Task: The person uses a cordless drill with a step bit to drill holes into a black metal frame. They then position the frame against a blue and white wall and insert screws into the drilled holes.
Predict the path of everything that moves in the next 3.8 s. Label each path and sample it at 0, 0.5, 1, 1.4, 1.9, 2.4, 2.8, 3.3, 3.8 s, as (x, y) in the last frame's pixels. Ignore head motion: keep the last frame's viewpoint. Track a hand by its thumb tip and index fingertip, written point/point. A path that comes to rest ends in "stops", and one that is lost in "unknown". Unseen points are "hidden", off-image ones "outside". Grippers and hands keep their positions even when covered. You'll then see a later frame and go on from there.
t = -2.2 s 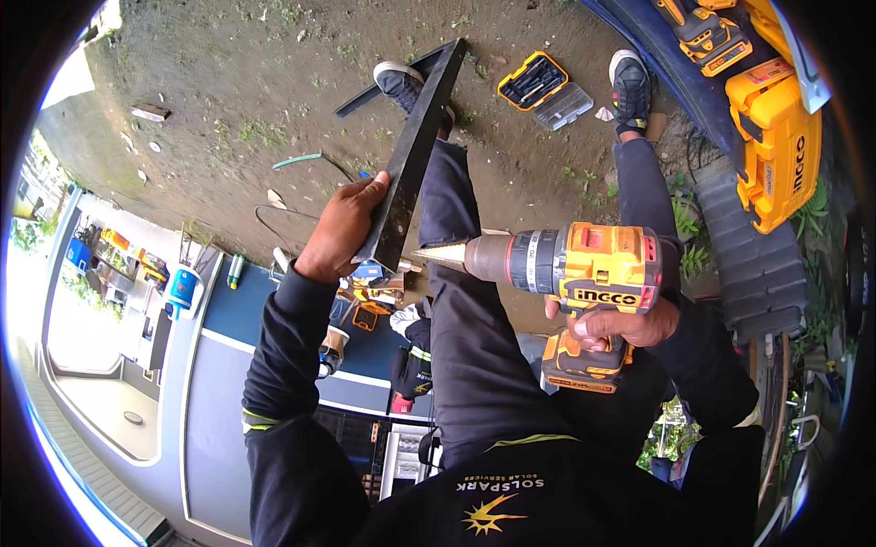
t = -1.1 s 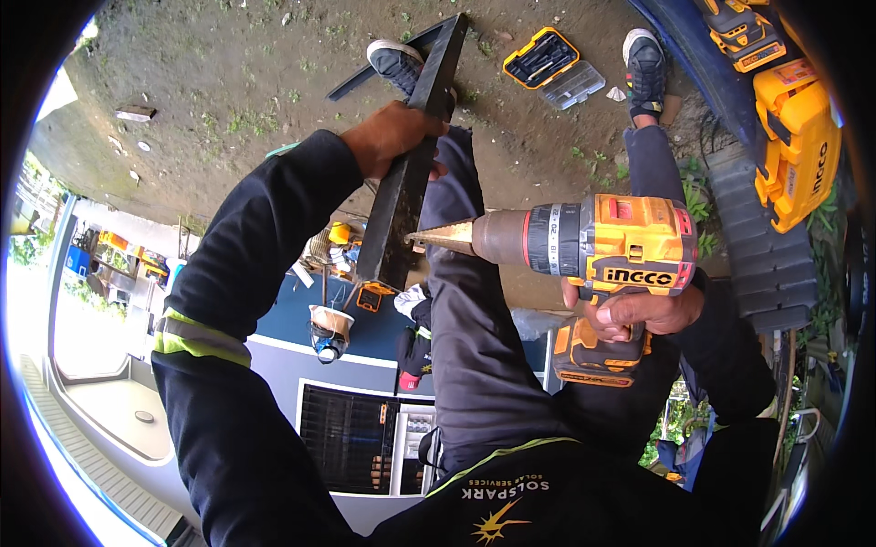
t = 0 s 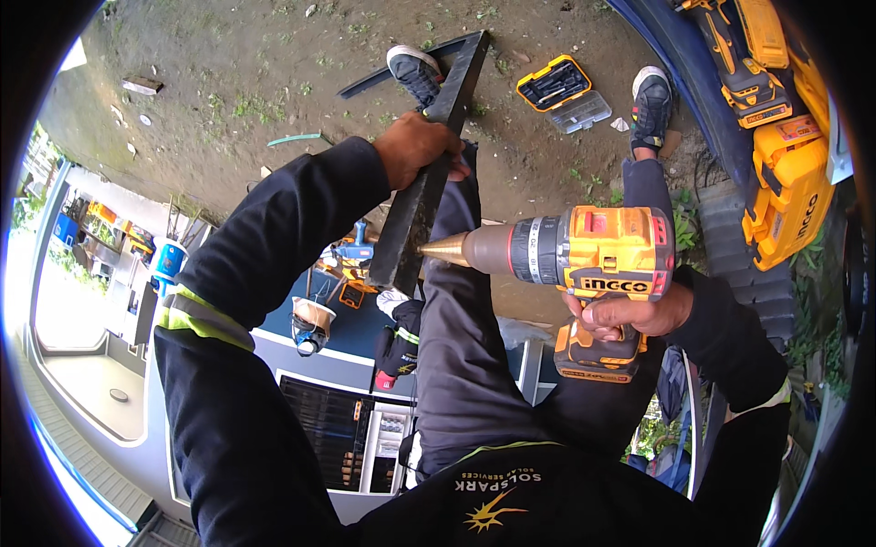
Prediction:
yellow cordless drill with step bit: (591, 253) (596, 252) (597, 247) (603, 249) (601, 245) (608, 254) (601, 238) stops
left hand: (463, 143)/(458, 151) (461, 162)/(464, 153) (474, 146)/(467, 149) (459, 147)/(459, 143) (463, 145)/(460, 146) (460, 146)/(460, 143) (466, 151)/(463, 146) (458, 133)/(457, 141) (464, 137)/(460, 142)

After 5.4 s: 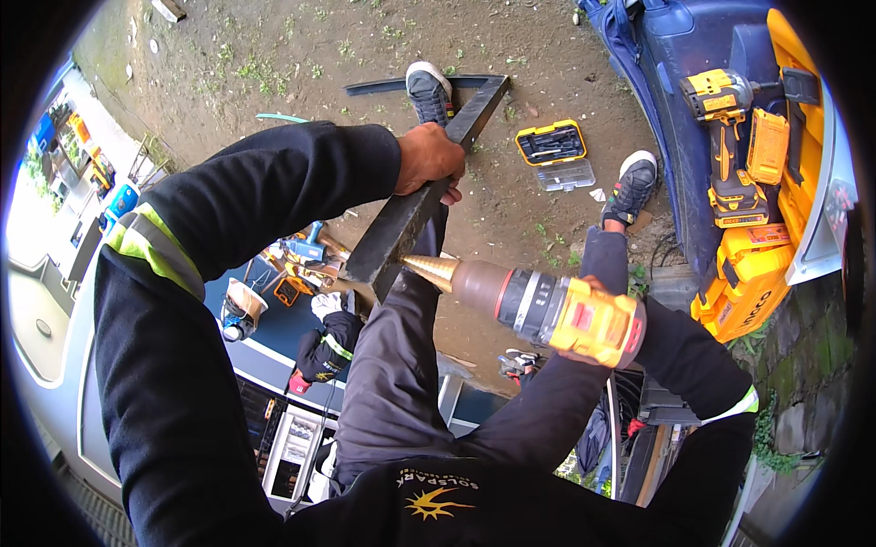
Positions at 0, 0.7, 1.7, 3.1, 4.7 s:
black L-shaped metal frame: (453, 145) (451, 146) (450, 146) (454, 147) (445, 183)
left hand: (464, 171)/(457, 173) (464, 172)/(456, 175) (463, 171)/(458, 177) (463, 175)/(459, 180) (477, 176)/(478, 175)
right hand: (568, 299)/(544, 309) (540, 370)/(528, 350) (552, 366)/(535, 366) (548, 375)/(534, 372) (566, 374)/(541, 360)

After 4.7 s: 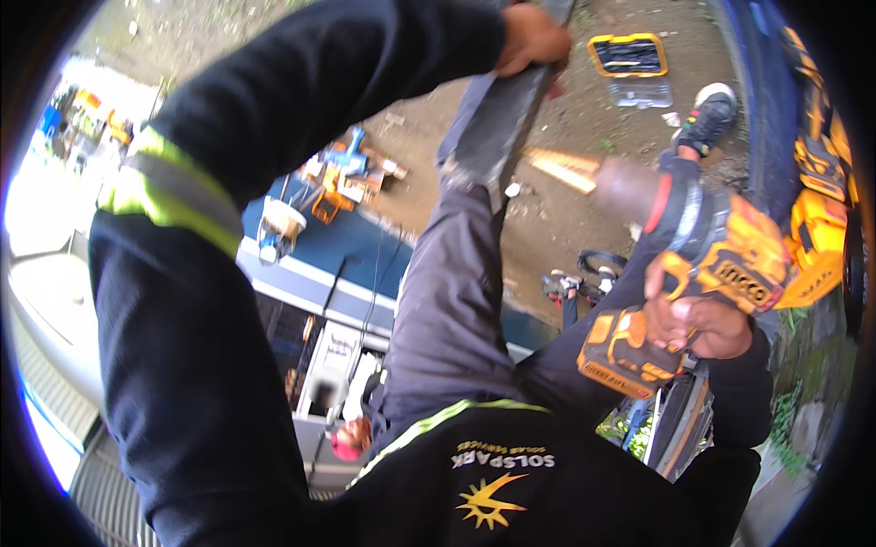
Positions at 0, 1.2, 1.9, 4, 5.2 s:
yellow cordless drill with step bit: (712, 243) (666, 278) (659, 264) (551, 341) (288, 150)
black L-shaped metal frame: (523, 75) (529, 43) (534, 30) (504, 4) (557, 9)
left hand: (562, 70)/(561, 70) (547, 55)/(534, 62) (552, 52)/(543, 56) (536, 15)/(508, 12) (564, 12)/outside
right hand: (685, 312)/(650, 290) (634, 321)/(625, 299) (632, 317)/(620, 266) (506, 352)/(518, 316) (250, 191)/(266, 150)

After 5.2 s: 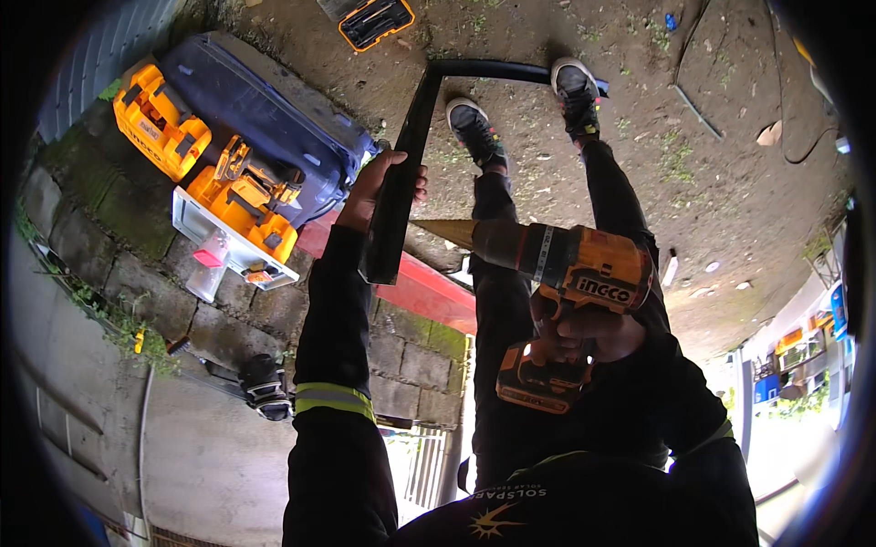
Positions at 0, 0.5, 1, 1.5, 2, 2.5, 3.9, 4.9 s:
yellow cordless drill with step bit: (586, 267) (529, 276) (527, 271) (516, 257) (518, 268) (527, 267) (527, 267) (513, 271)
black L-shaped metal frame: (411, 148) (405, 148) (404, 152) (406, 148) (409, 151) (412, 150) (414, 154) (425, 167)
left hand: (405, 152)/(419, 168) (416, 142)/(422, 156) (418, 144)/(416, 147) (416, 143)/(417, 146) (415, 151)/(417, 152) (417, 152)/(420, 154) (419, 155)/(421, 155) (430, 181)/(431, 174)
right hand: (565, 330)/(539, 304) (517, 330)/(495, 315) (514, 323)/(491, 310) (500, 311)/(480, 305) (502, 311)/(487, 292) (512, 283)/(498, 294) (507, 304)/(495, 300) (510, 319)/(505, 324)

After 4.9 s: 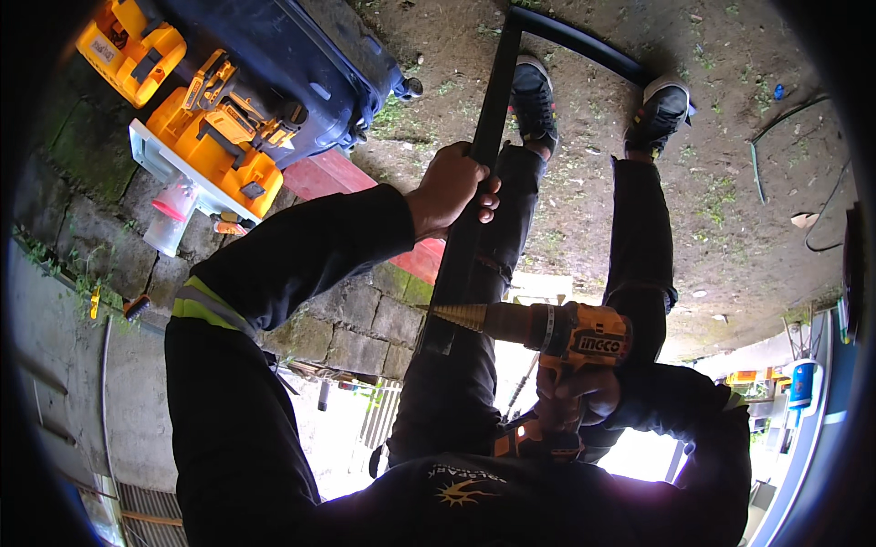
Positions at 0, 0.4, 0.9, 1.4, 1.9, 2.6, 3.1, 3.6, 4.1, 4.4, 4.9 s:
yellow cordless drill with step bit: (578, 336) (583, 342) (581, 336) (583, 350) (610, 331) (604, 314) (610, 315) (609, 310) (609, 317) (610, 324) (696, 359)
black L-shaped metal frame: (485, 150) (483, 148) (483, 148) (484, 145) (483, 125) (482, 125) (481, 126) (482, 126) (483, 126) (483, 127) (474, 115)
left hand: (486, 172)/(489, 162) (487, 166)/(488, 160) (488, 170)/(487, 164) (494, 149)/(496, 148) (493, 127)/(497, 130) (488, 134)/(491, 132) (486, 129)/(489, 124) (487, 131)/(490, 130) (488, 132)/(492, 131) (488, 136)/(493, 139) (478, 129)/(480, 135)
right hand: (564, 394)/(555, 394) (561, 398)/(551, 392) (561, 396)/(548, 379) (559, 407)/(552, 407) (576, 393)/(562, 371) (573, 339)/(565, 334) (578, 365)/(565, 332) (579, 344)/(566, 326) (575, 363)/(569, 343) (582, 378)/(566, 356) (659, 404)/(643, 376)

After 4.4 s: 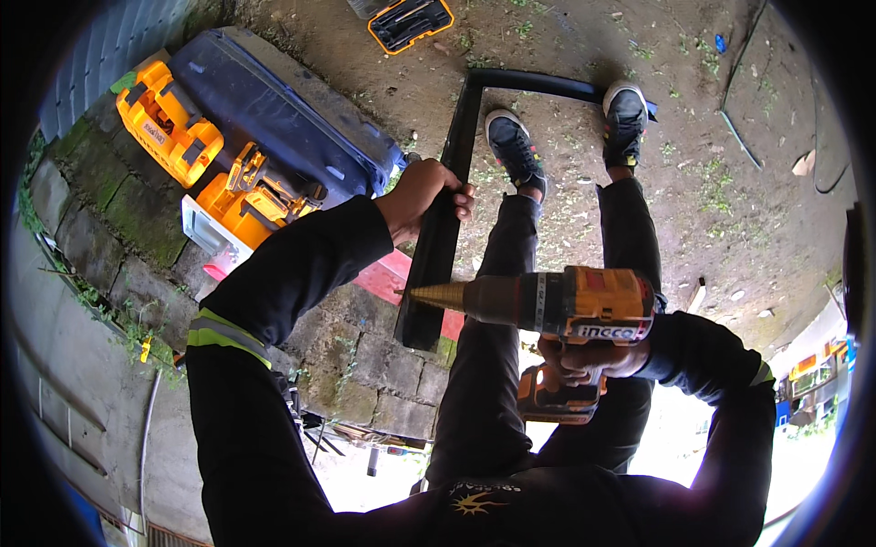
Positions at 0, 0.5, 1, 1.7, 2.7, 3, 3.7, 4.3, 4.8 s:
yellow cordless drill with step bit: (586, 308) (691, 321) (695, 397) (749, 384) (756, 325) (745, 317) (700, 290) (696, 241) (717, 98)
black L-shaped metal frame: (452, 175) (448, 169) (438, 174) (578, 104) (546, 115) (537, 109) (530, 109) (539, 121) (545, 111)
left hand: (457, 182)/(462, 183) (453, 179)/(457, 184) (458, 200)/(446, 198) (619, 113)/(619, 127) (576, 74)/(585, 72) (570, 75)/(572, 79) (401, 108)/(397, 113) (457, 209)/(445, 209) (464, 220)/(454, 213)
right hand: (569, 365)/(550, 348) (665, 379)/(639, 355) (667, 428)/(655, 405) (728, 400)/(726, 381) (736, 341)/(733, 328) (719, 334)/(715, 326) (676, 308)/(668, 294) (668, 262)/(665, 248) (699, 113)/(706, 114)

